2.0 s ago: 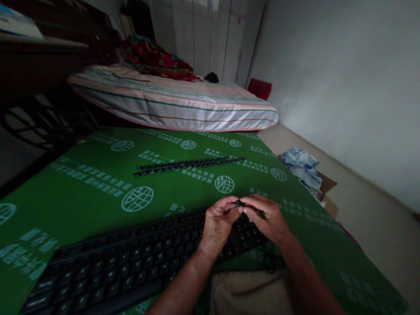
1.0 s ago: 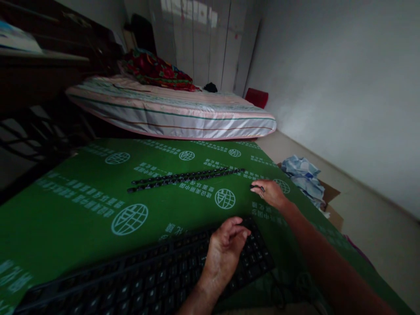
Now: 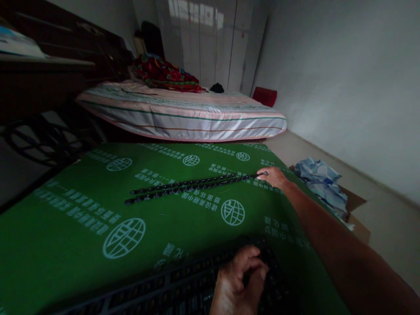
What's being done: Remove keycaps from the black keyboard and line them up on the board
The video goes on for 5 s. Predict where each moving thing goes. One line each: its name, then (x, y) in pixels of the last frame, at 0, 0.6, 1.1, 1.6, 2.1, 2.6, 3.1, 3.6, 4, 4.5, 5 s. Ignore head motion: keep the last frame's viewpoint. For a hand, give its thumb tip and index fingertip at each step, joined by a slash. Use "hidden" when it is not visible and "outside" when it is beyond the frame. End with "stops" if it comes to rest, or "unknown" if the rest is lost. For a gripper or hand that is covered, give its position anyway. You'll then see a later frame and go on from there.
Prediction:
keycap puller with black handle and wire loop: (266, 173) (265, 173) (265, 173) (282, 177) (315, 226) (294, 238) (279, 242) (284, 243) (284, 244) (286, 236) (287, 237)
left hand: (262, 271)/(260, 254) (263, 269)/(261, 255) (263, 269)/(262, 255) (263, 268)/(262, 253) (262, 263)/(257, 248) (260, 263)/(256, 246) (260, 264)/(257, 248) (261, 264)/(258, 249) (261, 264)/(259, 248) (266, 268)/(267, 243) (267, 262)/(274, 246)
right hand: (259, 177)/(257, 175) (258, 178)/(256, 174) (258, 178)/(257, 174) (272, 171)/(270, 181) (290, 219)/(294, 236) (276, 241)/(283, 252) (272, 248)/(276, 256) (269, 246)/(274, 253) (275, 244)/(274, 240) stops

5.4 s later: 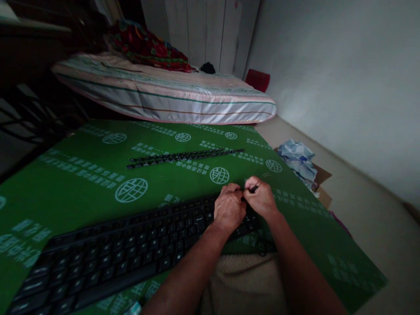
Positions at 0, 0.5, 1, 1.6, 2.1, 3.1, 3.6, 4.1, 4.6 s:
keycap puller with black handle and wire loop: (253, 188) (252, 191) (256, 189) (258, 191) (263, 188) (253, 193) (258, 161) (252, 151) (251, 149)
black keycap: hidden hidden hidden (238, 193) (238, 190) (238, 189) (250, 160) (245, 152) (244, 151)
left hand: (243, 201)/(247, 199) (240, 200)/(246, 196) (243, 200)/(246, 197) (242, 198)/(248, 190) (244, 196)/(241, 188) (241, 195)/(240, 188) (238, 195)/(237, 186) (237, 199)/(240, 189) (237, 201)/(240, 192)
right hand: (247, 192)/(247, 191) (246, 193)/(245, 193) (245, 189)/(247, 189) (242, 188)/(246, 195) (253, 184)/(247, 180) (242, 195)/(237, 192) (249, 164)/(250, 162) (245, 156)/(245, 153) (245, 154)/(244, 151)

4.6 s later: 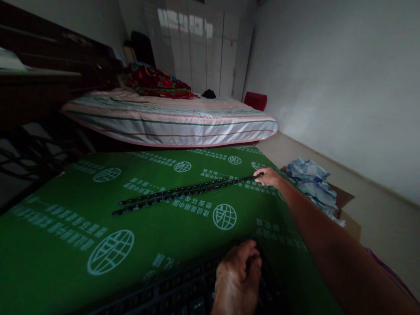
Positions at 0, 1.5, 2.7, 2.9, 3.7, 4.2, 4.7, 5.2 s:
keycap puller with black handle and wire loop: (261, 174) (263, 175) outside outside hidden hidden hidden hidden
black keycap: (254, 178) (255, 176) (256, 188) stops
right hand: (256, 181)/(254, 177) (256, 180)/(256, 175) (349, 295)/(324, 305) outside unknown

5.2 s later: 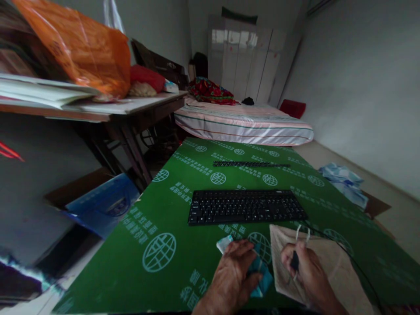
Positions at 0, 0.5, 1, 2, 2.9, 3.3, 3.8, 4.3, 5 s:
keycap puller with black handle and wire loop: (295, 260) (298, 259) (299, 260) (298, 265) (246, 210) (209, 193) (202, 194) (197, 197) (200, 199)
left hand: (261, 281)/(261, 261) (261, 280)/(261, 261) (260, 277)/(261, 261) (265, 284)/(263, 264) (190, 203)/(194, 199) (190, 201)/(193, 198) (190, 203)/(195, 198) (192, 204)/(196, 199) (194, 209)/(199, 204)
right hand: (298, 241)/(285, 267) (301, 241)/(290, 268) (304, 243)/(290, 266) (290, 251)/(292, 266) (239, 213)/(241, 210) (201, 196)/(207, 194) (195, 199)/(199, 198) (190, 204)/(194, 201) (192, 203)/(198, 203)

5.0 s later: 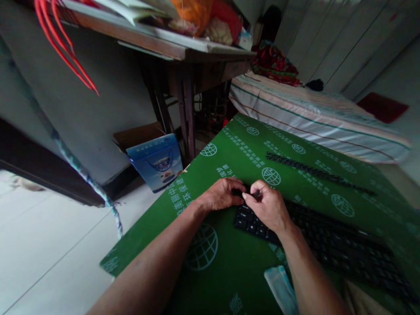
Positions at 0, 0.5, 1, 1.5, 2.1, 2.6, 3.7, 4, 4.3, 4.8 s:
keycap puller with black handle and wire loop: (256, 195) (258, 196) (257, 193) (255, 190) (258, 191) (264, 188) (273, 187) (281, 186) (285, 190) (309, 199)
black keycap: hidden hidden hidden hidden hidden hidden (245, 188) (245, 186) (242, 185) (245, 175)
left hand: (243, 202)/(250, 198) (245, 203)/(250, 200) (244, 203)/(251, 200) (245, 203)/(251, 202) (246, 203)/(250, 202) (247, 201)/(251, 199) (244, 193)/(245, 189) (244, 192)/(245, 189) (242, 189)/(243, 186) (244, 179)/(244, 175)
right hand: (245, 195)/(252, 198) (241, 201)/(248, 205) (245, 199)/(248, 202) (245, 194)/(246, 195) (245, 193)/(250, 198) (250, 191)/(255, 197) (258, 185)/(259, 189) (264, 183)/(266, 185) (266, 184)/(268, 188) (291, 191)/(289, 195)

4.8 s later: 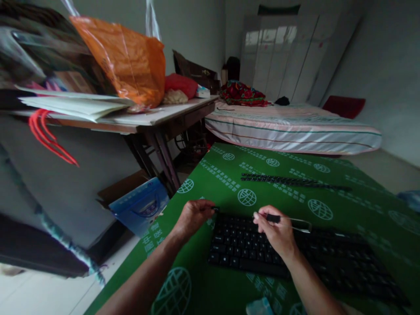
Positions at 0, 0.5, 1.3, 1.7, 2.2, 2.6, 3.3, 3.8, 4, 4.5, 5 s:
keycap puller with black handle and wire loop: (274, 219) (288, 211) (284, 212) stops
black keycap: (216, 208) (241, 187) (242, 186) (242, 183) stops
left hand: (215, 212)/(216, 209) (239, 191)/(241, 189) (240, 189)/(242, 187) (240, 186)/(242, 185) stops
right hand: (256, 215)/(258, 219) (271, 205)/(271, 211) (267, 208)/(267, 214) stops

